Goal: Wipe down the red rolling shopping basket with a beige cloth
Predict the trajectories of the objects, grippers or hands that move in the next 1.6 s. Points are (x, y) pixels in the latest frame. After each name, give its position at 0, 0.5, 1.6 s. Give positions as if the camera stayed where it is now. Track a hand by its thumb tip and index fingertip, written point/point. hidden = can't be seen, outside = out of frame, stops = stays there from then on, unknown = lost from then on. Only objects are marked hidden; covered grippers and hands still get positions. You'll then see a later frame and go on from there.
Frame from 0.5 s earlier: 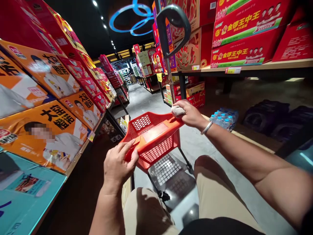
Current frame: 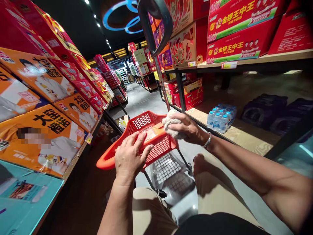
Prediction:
beige cloth: (172, 125) (177, 132) (158, 151)
left hand: (150, 145)/(144, 133) (149, 143)/(143, 133) (153, 166)/(151, 157)
right hand: (173, 132)/(168, 128) (173, 140)/(171, 136) (158, 157)/(154, 156)

